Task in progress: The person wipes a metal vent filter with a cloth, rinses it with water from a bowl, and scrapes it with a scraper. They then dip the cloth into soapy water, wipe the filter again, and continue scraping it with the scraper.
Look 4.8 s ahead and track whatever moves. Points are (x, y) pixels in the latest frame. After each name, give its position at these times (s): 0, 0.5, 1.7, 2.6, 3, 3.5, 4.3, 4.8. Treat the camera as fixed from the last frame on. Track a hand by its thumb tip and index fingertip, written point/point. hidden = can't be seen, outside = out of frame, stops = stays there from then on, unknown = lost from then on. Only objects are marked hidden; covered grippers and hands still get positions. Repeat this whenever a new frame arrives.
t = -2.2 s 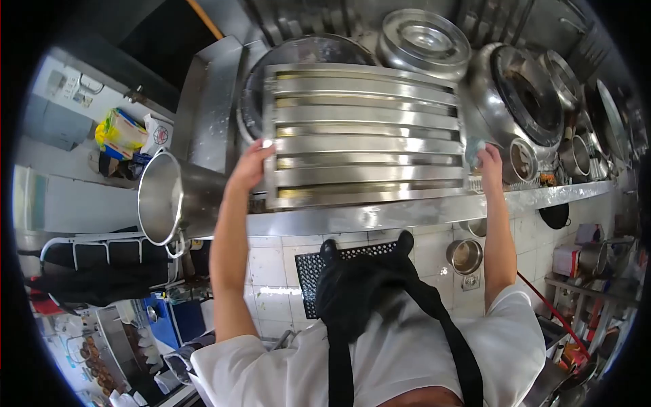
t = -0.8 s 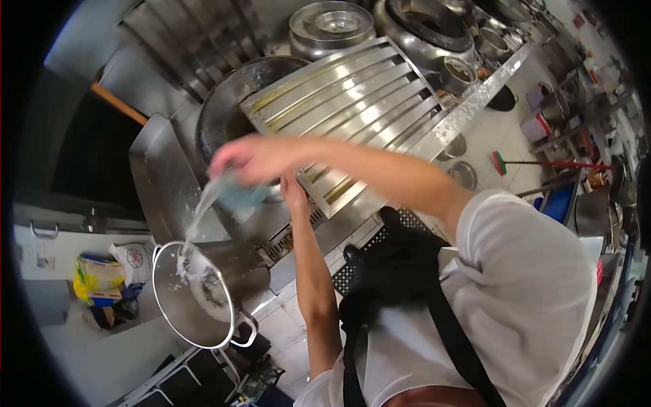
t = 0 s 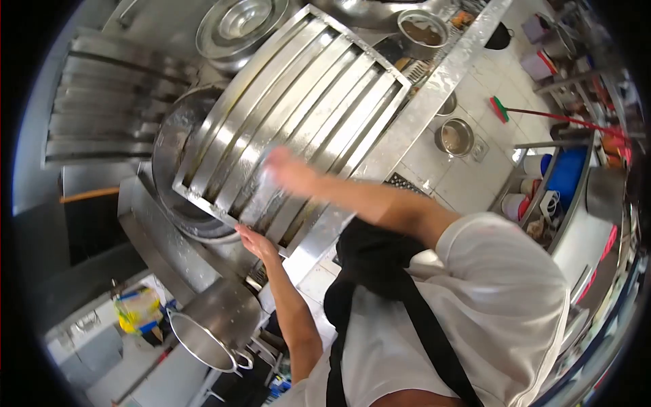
slatted steel vent filter: (290, 127) (276, 131) (213, 45) (233, 97) (245, 40) (269, 54) (219, 60) (244, 6)
teal scouring cloth: (269, 168) (251, 188) (235, 71) (140, 62) (309, 128) (352, 124) stops
dark abrasive scraper sheet: (389, 48) (389, 48) (389, 48) (389, 48) (389, 48) (389, 48) (345, 25) (143, 110)
left hand: (237, 226)/(240, 224) (223, 220)/(234, 225) unknown
right hand: (272, 174)/(269, 167) (256, 204)/(249, 195) (285, 78)/(262, 39) (191, 84)/(158, 80) (331, 137)/(322, 135) (417, 76)/(407, 73) (345, 20)/(340, 15) (143, 145)/(125, 140)

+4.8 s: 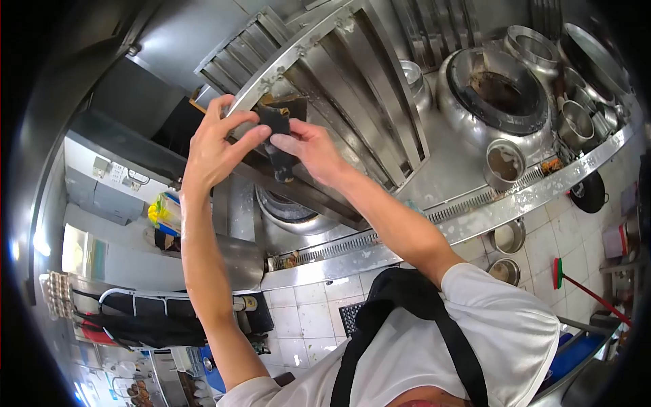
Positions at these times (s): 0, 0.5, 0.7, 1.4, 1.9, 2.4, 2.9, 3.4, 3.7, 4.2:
slatted steel vent filter: (331, 114) (340, 113) (337, 116) (341, 122) (335, 128) (336, 127) (337, 122) (347, 117) (345, 120) (352, 121)
dark abrasive scraper sheet: (282, 130) (268, 132) (262, 134) (267, 110) (264, 109) (295, 133) (289, 125) (288, 111) (296, 117) (299, 116)
left hand: (263, 134)/(251, 118) (255, 136)/(248, 119) (251, 139)/(245, 123) (260, 132)/(243, 102) (264, 129)/(246, 99) (264, 131)/(245, 100) (265, 133)/(251, 101) (271, 124)/(263, 91) (272, 123)/(263, 90) (276, 125)/(268, 89)
right hand: (275, 138)/(270, 130) (270, 147)/(290, 112) (256, 160)/(284, 109) (279, 121)/(272, 105) (278, 127)/(268, 110) (308, 151)/(297, 132) (293, 130)/(286, 117) (295, 123)/(287, 109) (296, 129)/(287, 110) (300, 129)/(293, 113)

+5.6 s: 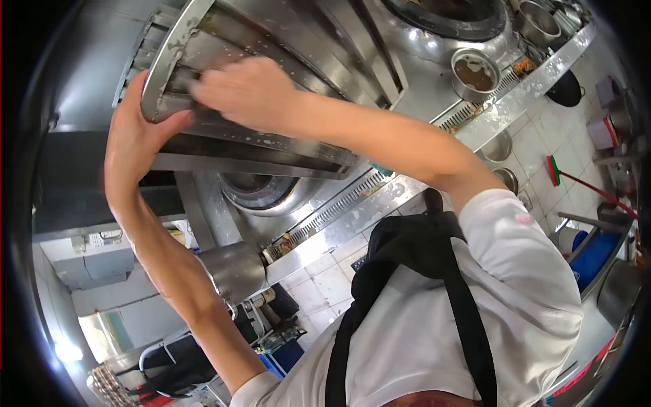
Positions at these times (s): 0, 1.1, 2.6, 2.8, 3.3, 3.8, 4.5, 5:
slatted steel vent filter: (290, 69) (295, 71) (306, 41) (312, 34) (296, 30) (304, 40) (318, 39) (315, 39)
dark abrasive scraper sheet: (195, 86) (254, 100) (265, 23) (235, 11) (240, 8) (248, 17) (249, 13) (254, 17)
left hand: (184, 115)/(166, 74) (200, 106)/(174, 67) (226, 44)/(193, 21) (223, 35)/(198, 12) outside/(194, 5) outside/(188, 1) outside outside
right hand: (218, 100)/(193, 89) (286, 114)/(257, 96) (275, 45)/(263, 29) (253, 27)/(234, 11) (249, 22)/(244, 10) (257, 33)/(254, 29) (264, 27)/(260, 20) (262, 25)/(263, 22)

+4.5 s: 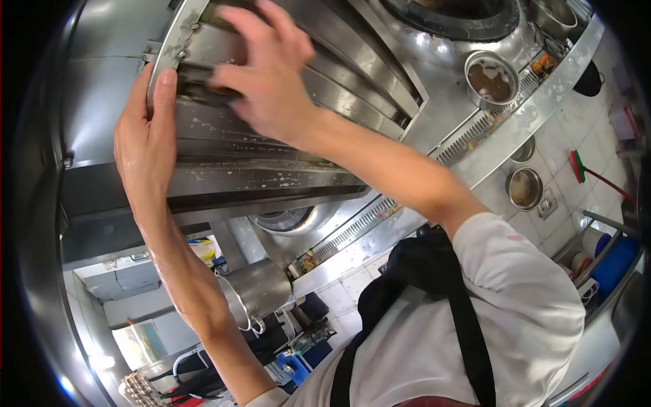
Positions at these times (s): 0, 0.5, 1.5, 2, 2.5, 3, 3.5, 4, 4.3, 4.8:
slatted steel vent filter: (295, 102) (290, 105) (290, 104) (295, 105) (288, 117) (296, 113) (304, 110) (306, 103) (314, 108) (326, 107)
dark abrasive scraper sheet: (212, 88) (217, 92) (189, 88) (191, 90) (212, 92) (232, 90) (201, 82) (312, 110) (321, 120) (328, 129)
left hand: (168, 70)/(152, 68) (161, 72)/(151, 65) (155, 74)/(152, 68) (153, 72)/(152, 61) (151, 83)/(152, 73) unknown
right hand: (234, 97)/(224, 95) (230, 98)/(228, 98) (224, 68)/(222, 59) (207, 85)/(198, 77) (234, 88)/(220, 75) (255, 99)/(254, 96) (229, 98)/(227, 84) (326, 135)/(337, 125) (332, 139)/(333, 122) (345, 161)/(342, 147)

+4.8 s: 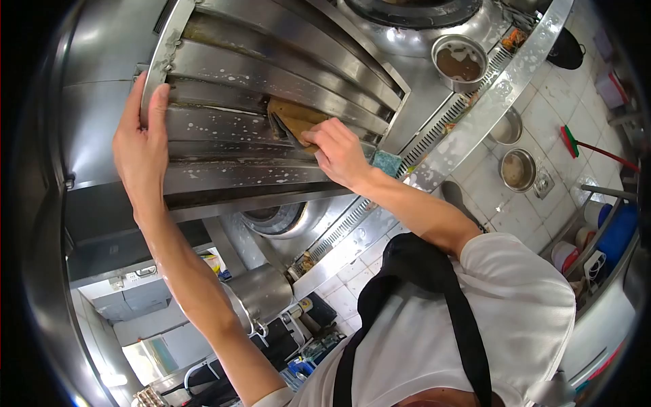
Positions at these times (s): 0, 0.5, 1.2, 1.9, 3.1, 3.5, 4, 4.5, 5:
slatted steel vent filter: (283, 100) (285, 106) (275, 137) (261, 181) (268, 208) (267, 226) (274, 184) (264, 117) (266, 88)
dark abrasive scraper sheet: (295, 122) (297, 116) (190, 117) (248, 158) hidden (263, 162) (343, 165) (369, 45) (275, 21)
left hand: (160, 84)/(147, 77) (163, 87)/(143, 81) (161, 99)/(140, 83) (154, 116)/(132, 92) (158, 127)/(131, 98) (162, 154)/(132, 115) (151, 115)/(131, 88) (164, 82)/(137, 76) (161, 71)/(153, 45)
right hand: (315, 150)/(308, 137) (306, 137)/(314, 129) (204, 141)/(224, 126) (256, 145)/(208, 100) (214, 165)/(220, 139) (292, 194)/(319, 189) (341, 176)/(346, 140) (361, 38)/(363, 32) (253, 14)/(256, 24)

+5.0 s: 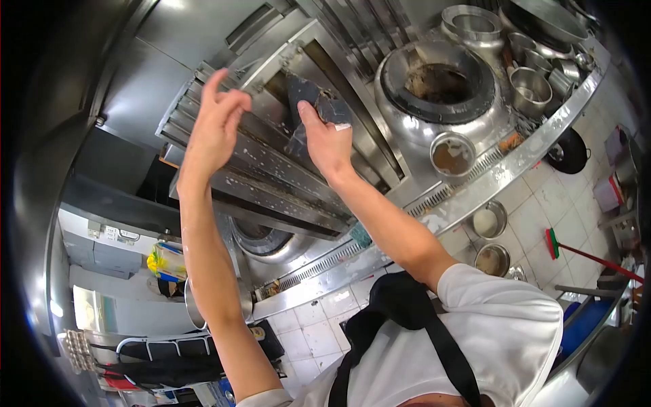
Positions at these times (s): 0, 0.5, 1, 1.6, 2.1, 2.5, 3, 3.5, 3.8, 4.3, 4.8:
slatted steel vent filter: (295, 148) (303, 152) (302, 148) (297, 137) (300, 126) (302, 124) (308, 127) (305, 130) (292, 131) (277, 152) (278, 158)
dark abrasive scraper sheet: (313, 110) (284, 124) (284, 117) (285, 118) (282, 111) (270, 108) (293, 123) (303, 124) (334, 117) (272, 128) (294, 115)
left hand: (240, 108)/(242, 89) (243, 104)/(230, 86) (250, 97)/(235, 92) (249, 91)/(234, 86) (249, 85)/(234, 82) (250, 86)/(234, 81) (254, 84)/(238, 80) (252, 84)/(236, 80) (242, 96)/(247, 89) (263, 114)/(246, 102) (252, 111)/(245, 113)
right hand: (303, 102)/(303, 106) (280, 136)/(275, 114) (275, 140)/(272, 106) (282, 136)/(278, 101) (277, 121)/(278, 90) (267, 128)/(265, 99) (277, 134)/(279, 121) (297, 136)/(295, 113) (344, 99)/(343, 95) (278, 96)/(266, 99) (374, 113)/(417, 96)

